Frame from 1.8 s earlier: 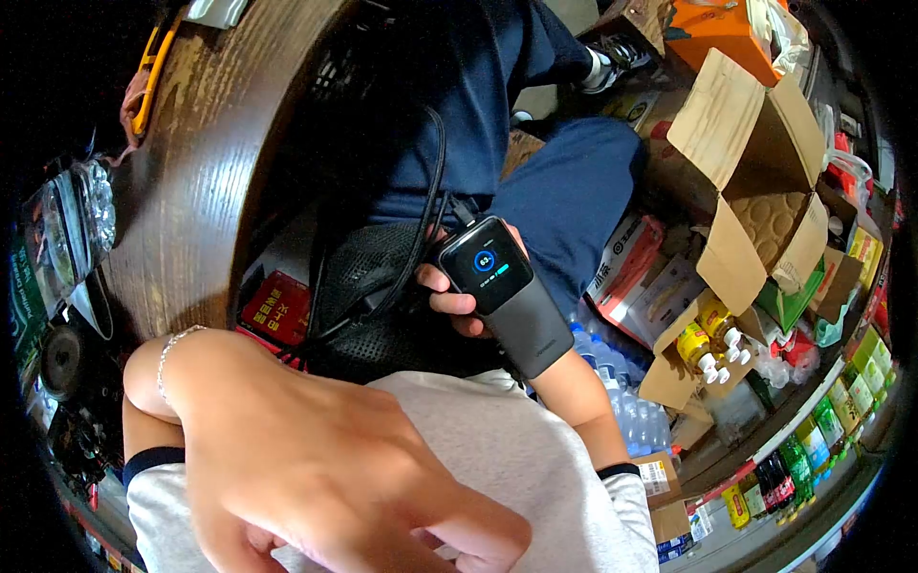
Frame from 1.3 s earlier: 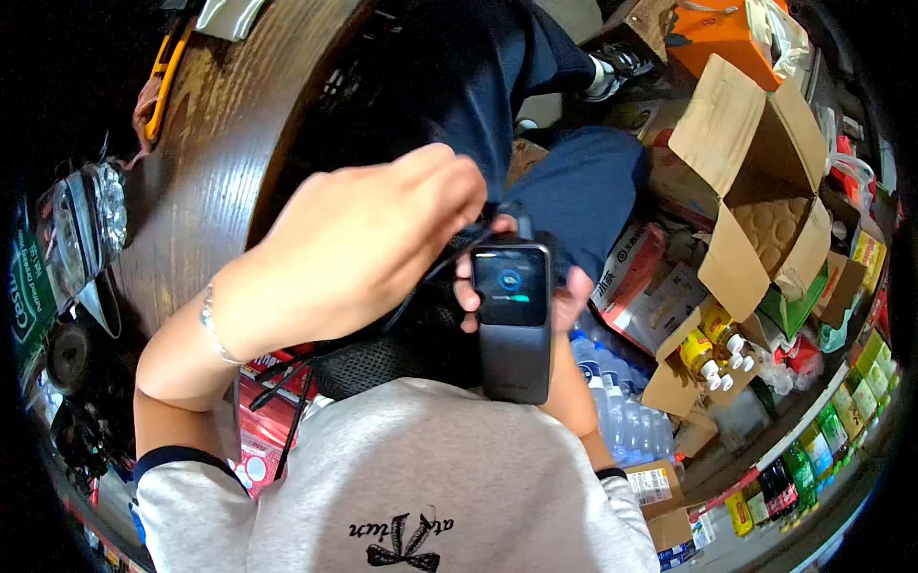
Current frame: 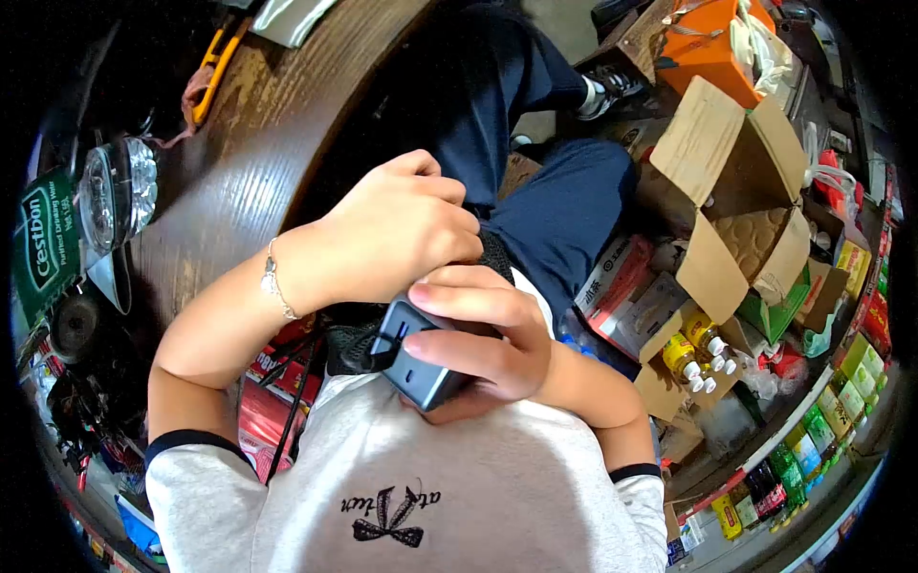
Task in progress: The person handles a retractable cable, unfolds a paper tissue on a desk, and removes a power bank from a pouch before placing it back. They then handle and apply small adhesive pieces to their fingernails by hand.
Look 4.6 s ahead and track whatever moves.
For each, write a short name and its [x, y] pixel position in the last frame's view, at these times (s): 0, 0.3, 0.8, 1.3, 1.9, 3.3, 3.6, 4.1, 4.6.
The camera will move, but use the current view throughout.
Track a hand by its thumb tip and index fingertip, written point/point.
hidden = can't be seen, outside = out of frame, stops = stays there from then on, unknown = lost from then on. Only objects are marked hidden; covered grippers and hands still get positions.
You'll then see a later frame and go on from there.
dark gray power bank with display: [435, 351] [415, 331] [451, 277] [462, 265] [477, 286] hidden hidden hidden hidden
left hand: [444, 272]/[437, 259] [461, 237]/[445, 224] [482, 230]/[471, 219] [474, 223]/[465, 214] [485, 239]/[477, 227] [305, 352]/[286, 352] [306, 399]/[284, 388] [361, 422]/[354, 429] [331, 324]/[334, 319]
right hand: [417, 390]/[417, 342] [389, 382]/[390, 345] [362, 382]/[356, 383] [447, 321]/[443, 301] [483, 331]/[537, 232] [414, 327]/[387, 271] [532, 330]/[526, 287] [566, 342]/[545, 316] [519, 200]/[521, 187]

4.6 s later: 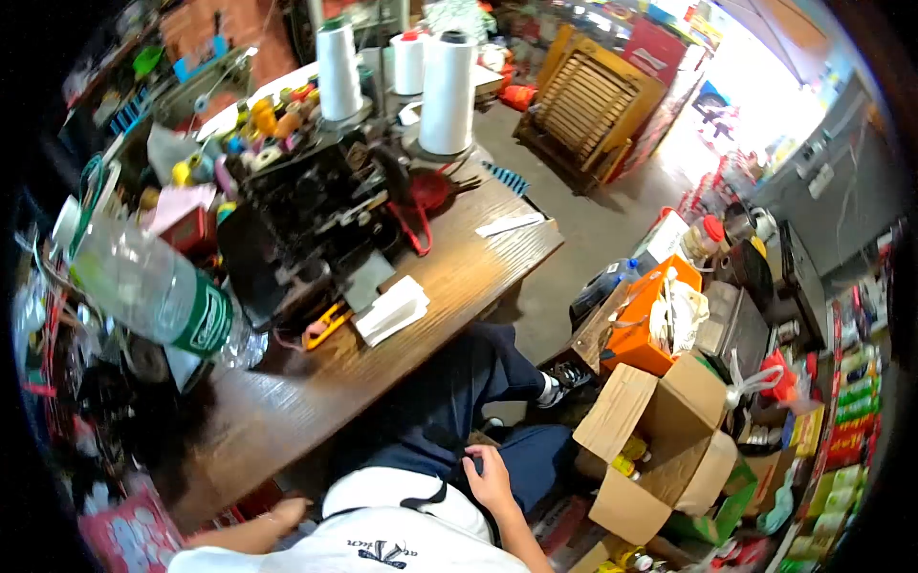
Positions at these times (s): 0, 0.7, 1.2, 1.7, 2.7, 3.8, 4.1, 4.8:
left hand: [311, 506]/[313, 504] [498, 423]/[493, 424] [496, 447]/[500, 440] [496, 446]/[499, 438] [496, 447]/[502, 435] [495, 449]/[502, 439] [490, 455]/[495, 445] [498, 466]/[502, 453]
right hand: [468, 459]/[471, 451] [489, 445]/[481, 441] [495, 439]/[499, 433] [498, 437]/[497, 429] [498, 438]/[497, 428] [500, 442]/[504, 435] [481, 455]/[491, 446] [455, 474]/[468, 465]

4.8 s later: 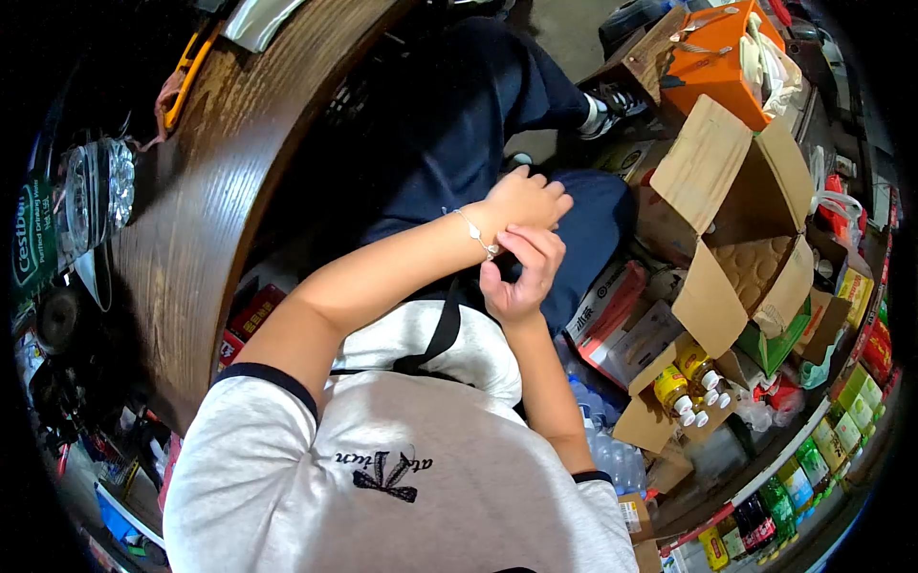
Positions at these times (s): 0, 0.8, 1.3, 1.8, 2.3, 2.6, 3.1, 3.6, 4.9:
left hand: [547, 226]/[550, 205] [541, 256]/[549, 239] [529, 315]/[539, 298] [500, 335]/[508, 323] [503, 311]/[508, 299] [510, 291]/[513, 282] [516, 233]/[516, 226] [508, 211]/[509, 207] [518, 203]/[514, 201]
right hand: [486, 255]/[506, 235] [483, 258]/[491, 251] [453, 337]/[456, 288] [475, 346]/[476, 294] [491, 328]/[482, 290] [479, 311]/[475, 272] [511, 196]/[510, 174] [529, 179]/[517, 174] [535, 180]/[523, 174]

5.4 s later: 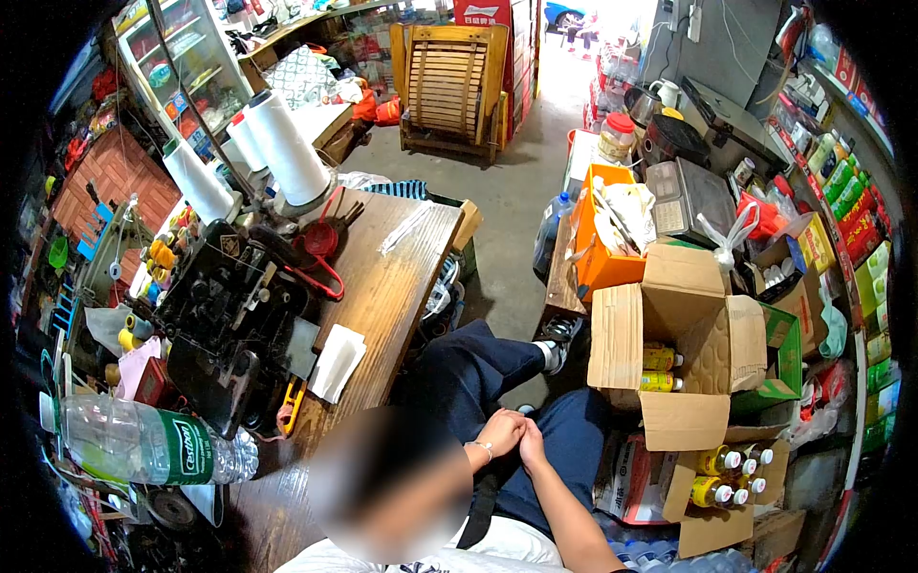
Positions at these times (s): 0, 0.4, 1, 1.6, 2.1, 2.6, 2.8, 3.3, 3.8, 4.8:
left hand: [525, 428]/[522, 429] [522, 428]/[522, 429] [524, 431]/[522, 430] [523, 430]/[520, 430] [520, 424]/[521, 415] [517, 422]/[521, 410] [517, 422]/[522, 410] [518, 420]/[524, 411] stops

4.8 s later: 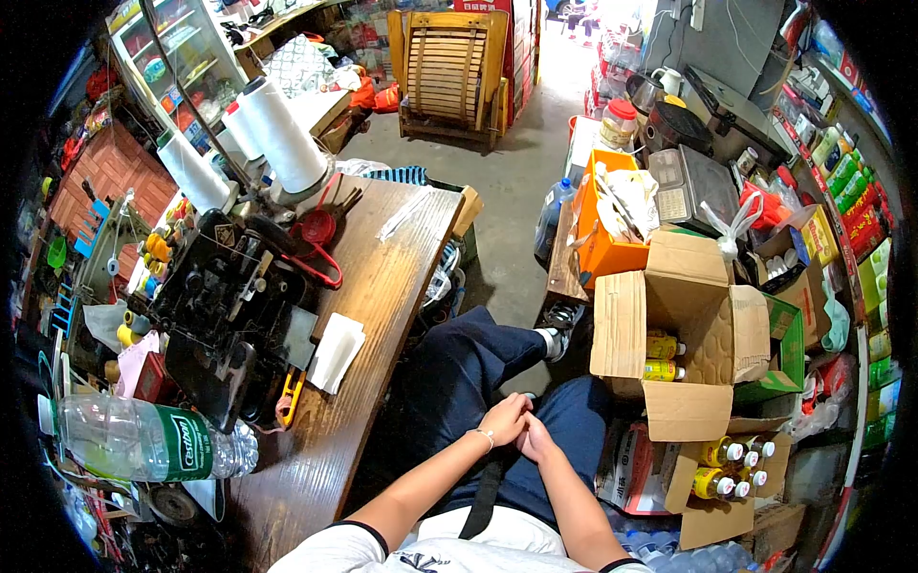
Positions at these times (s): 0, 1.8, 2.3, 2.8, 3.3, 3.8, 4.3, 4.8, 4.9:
left hand: [523, 415]/[527, 407] [528, 418]/[529, 409] [529, 418]/[528, 410] [528, 417]/[528, 409] [526, 417]/[528, 409] [525, 417]/[528, 409] [529, 429]/[528, 414] [515, 480]/[482, 453] [503, 477]/[474, 452]
right hand: [519, 412]/[509, 407] [521, 414]/[511, 407] [520, 416]/[511, 407] [522, 413]/[511, 408] [523, 413]/[513, 407] [521, 412]/[511, 405] [523, 408]/[514, 405] [517, 421]/[513, 415] [529, 430]/[527, 422]

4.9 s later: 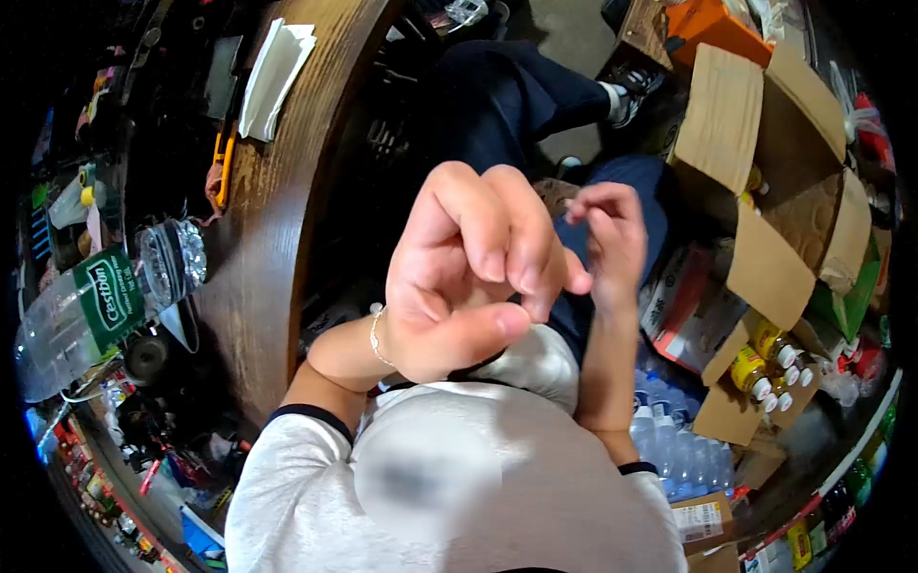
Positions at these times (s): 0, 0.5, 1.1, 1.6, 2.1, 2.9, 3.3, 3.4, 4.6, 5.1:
left hand: [541, 336]/[480, 256] [513, 337]/[474, 269] [555, 335]/[498, 339] [575, 386]/[486, 387] [580, 374]/[492, 402] [598, 378]/[500, 411] [597, 383]/[504, 419] [599, 382]/[505, 418] [595, 383]/[503, 413] [610, 388]/[511, 421]
right hand: [589, 212]/[586, 197] [526, 335]/[572, 326] [554, 341]/[587, 331] [574, 373]/[593, 357] [560, 373]/[591, 357] [560, 384]/[595, 364] [551, 385]/[586, 374] [550, 383]/[590, 376] [540, 381]/[575, 367] [540, 387]/[581, 364]

